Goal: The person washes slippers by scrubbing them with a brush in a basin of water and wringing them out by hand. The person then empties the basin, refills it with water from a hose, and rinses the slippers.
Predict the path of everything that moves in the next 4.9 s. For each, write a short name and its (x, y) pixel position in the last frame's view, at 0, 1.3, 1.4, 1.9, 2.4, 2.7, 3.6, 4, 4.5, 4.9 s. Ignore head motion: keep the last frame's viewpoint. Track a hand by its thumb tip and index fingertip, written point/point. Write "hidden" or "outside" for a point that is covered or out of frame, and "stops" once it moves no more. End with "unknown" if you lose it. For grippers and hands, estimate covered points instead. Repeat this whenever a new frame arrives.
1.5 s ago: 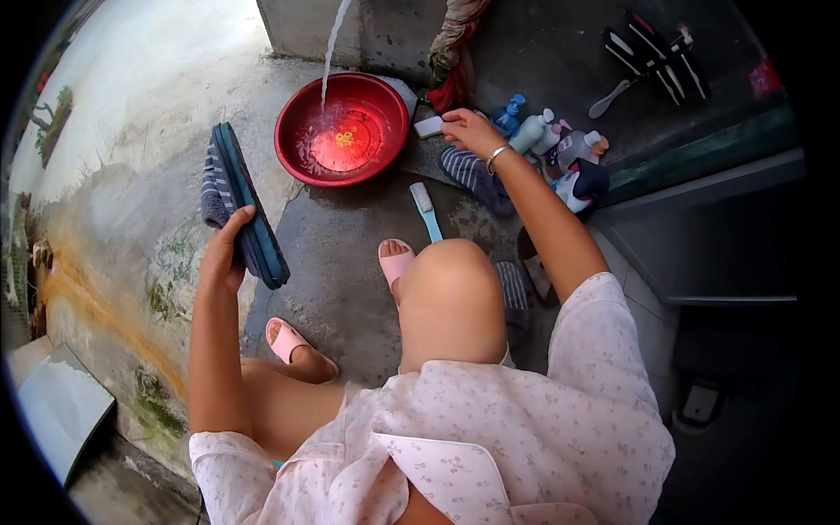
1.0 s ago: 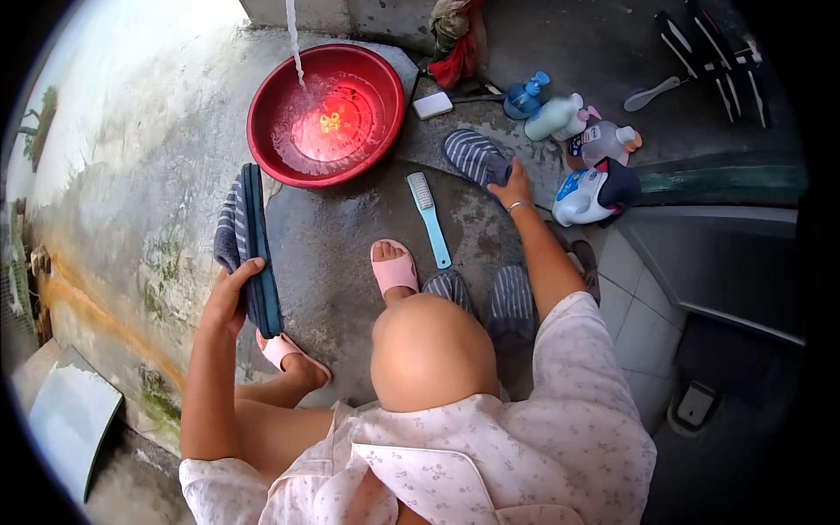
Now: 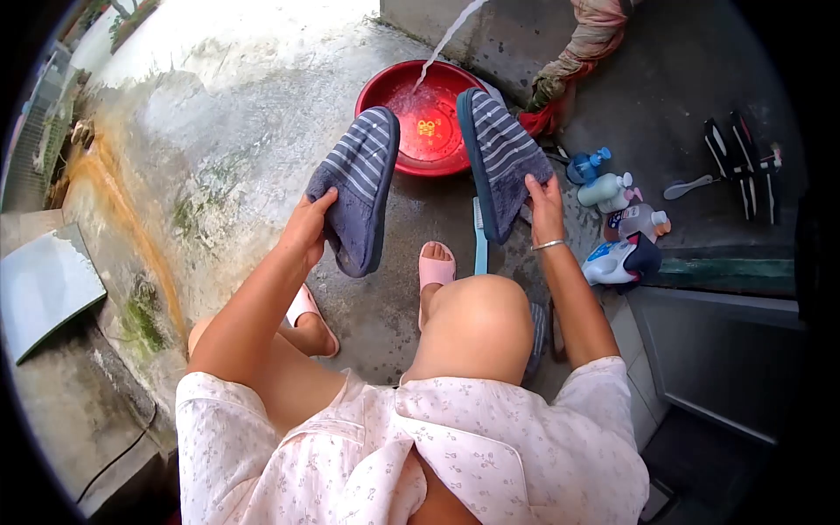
blue-grey striped slipper with teal sole: (358, 189) (291, 213) (299, 221) (308, 218) (261, 180) (245, 182) (251, 183) (252, 170) (260, 145) (259, 148)
blue-grey striped slipper with teal sole: (503, 161) (352, 204) (356, 216) (348, 209) (290, 175) (264, 182) (287, 179) (292, 171) (294, 170) (287, 176)
left hand: (335, 187)/(337, 184) (276, 210)/(271, 195) (286, 215)/(279, 200) (319, 238)/(304, 217) (290, 209)/(300, 209) (284, 202)/(292, 202) (280, 191)/(291, 193) (285, 189)/(286, 192) (288, 195)/(267, 195) (286, 194)/(264, 196)
right hand: (530, 175)/(532, 162) (377, 182)/(387, 165) (371, 193)/(386, 178) (361, 210)/(371, 188) (323, 222)/(313, 214) (304, 238)/(293, 232) (321, 165)/(335, 166) (327, 164)/(341, 156) (336, 144)/(342, 132) (332, 153)/(335, 132)

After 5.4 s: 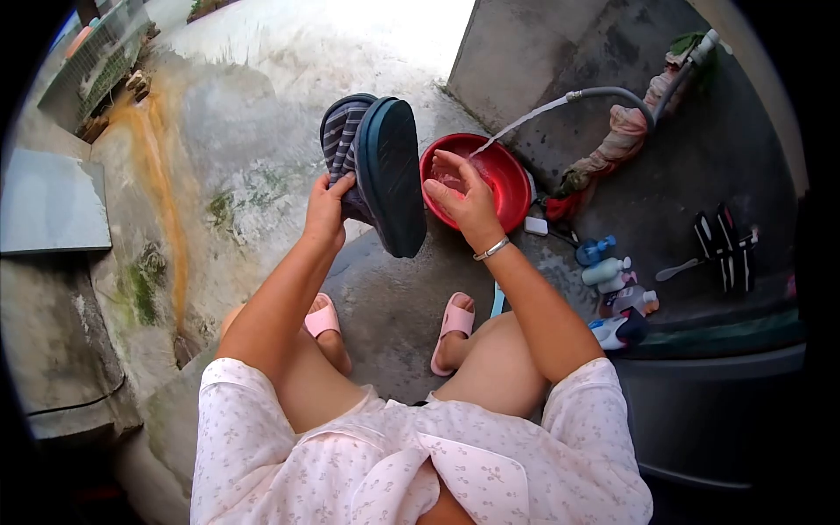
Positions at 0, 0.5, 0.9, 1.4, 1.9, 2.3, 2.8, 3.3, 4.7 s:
blue-grey striped slipper with teal sole: (343, 151) (338, 209) (336, 210) (336, 209) (336, 216) (329, 214) (338, 220) (344, 173) (377, 198)
blue-grey striped slipper with teal sole: (391, 175) (357, 172) (355, 171) (353, 169) (352, 173) (347, 169) (367, 180) (391, 179) (451, 176)
left hand: (352, 174)/(351, 174) (330, 170)/(341, 169) (330, 167)/(342, 170) (327, 168)/(340, 168) (328, 171)/(340, 170) (320, 169)/(330, 168) (336, 189)/(351, 188) (356, 184)/(363, 184) (343, 168)/(353, 170)
right hand: (426, 188)/(436, 157) (431, 186)/(437, 168) (440, 181)/(441, 169) (426, 194)/(427, 188) (402, 214)/(407, 212) (384, 266)/(396, 259) (390, 250)/(404, 194) (402, 234)/(425, 165) (484, 172)/(444, 161)

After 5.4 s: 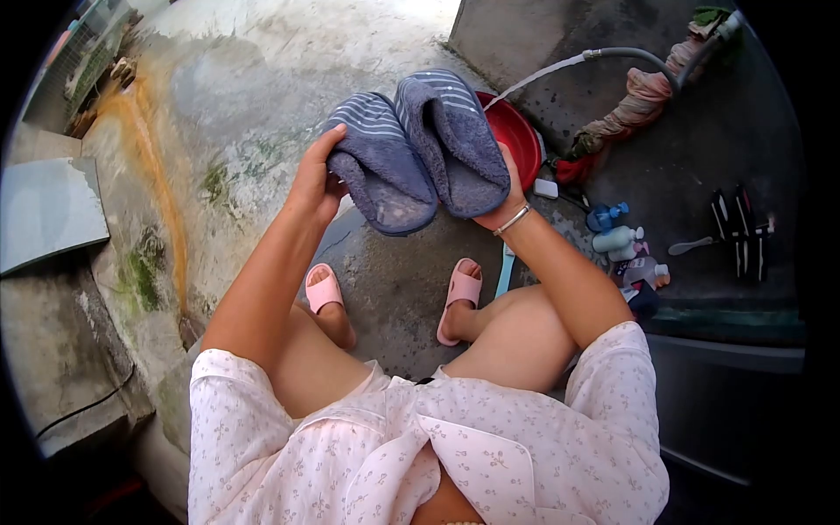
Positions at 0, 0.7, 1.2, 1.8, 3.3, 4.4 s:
blue-grey striped slipper with teal sole: (378, 165) (396, 177) (404, 177) (405, 190) (457, 142) (457, 142)
blue-grey striped slipper with teal sole: (453, 143) (460, 156) (472, 148) (469, 168) (494, 143) (494, 143)
red plastic basin: (499, 144) (499, 144) (499, 144) (499, 144) (485, 143) (479, 140)
left hand: (341, 127)/(349, 131) (379, 145)/(380, 152) (383, 158)/(388, 165) (393, 172)/(389, 169) (429, 162)/(415, 149) (429, 152)/(425, 149)
right hand: (487, 137)/(449, 125) (496, 146)/(462, 141) (504, 139)/(468, 133) (505, 147)/(472, 162) (673, 115)/(673, 110) (669, 107)/(681, 100)

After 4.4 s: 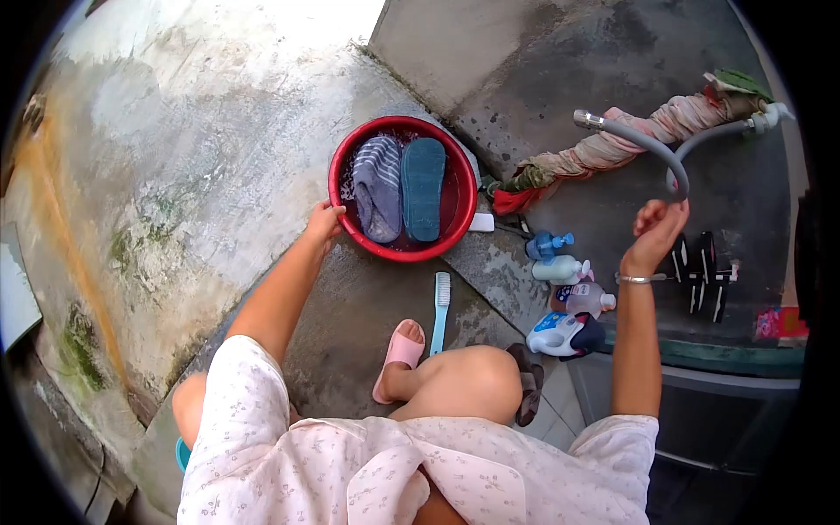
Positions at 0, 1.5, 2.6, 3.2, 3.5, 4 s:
blue-grey striped slipper with teal sole: (377, 188) (377, 188) (308, 270) (308, 269) (304, 272) (317, 253)
blue-grey striped slipper with teal sole: (421, 188) (421, 188) (344, 249) (345, 260) stops
red plastic basin: (403, 188) (328, 266) stops
left hand: (342, 207)/(338, 201) (259, 278)/(254, 272) (329, 294)/(317, 260) (299, 277)/(271, 261) (294, 277)/(274, 265) (323, 279)/(319, 259)
right hand: (662, 189)/(676, 175) (396, 263)/(396, 262) (331, 294)/(337, 243) (333, 286)/(343, 239) (349, 274)/(356, 238) (334, 290)/(344, 244)

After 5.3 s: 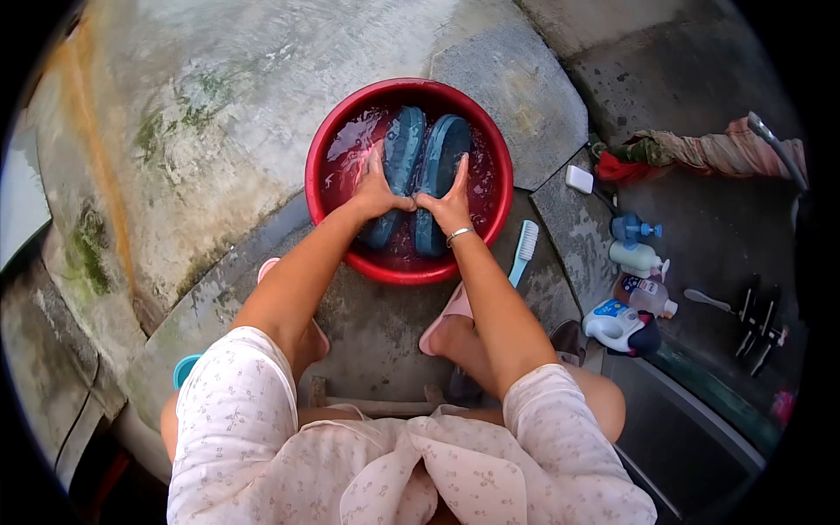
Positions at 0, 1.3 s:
blue-grey striped slipper with teal sole: (395, 175) (393, 156)
blue-grey striped slipper with teal sole: (441, 182) (440, 159)
right hand: (419, 195)/(468, 151) (416, 194)/(444, 151)

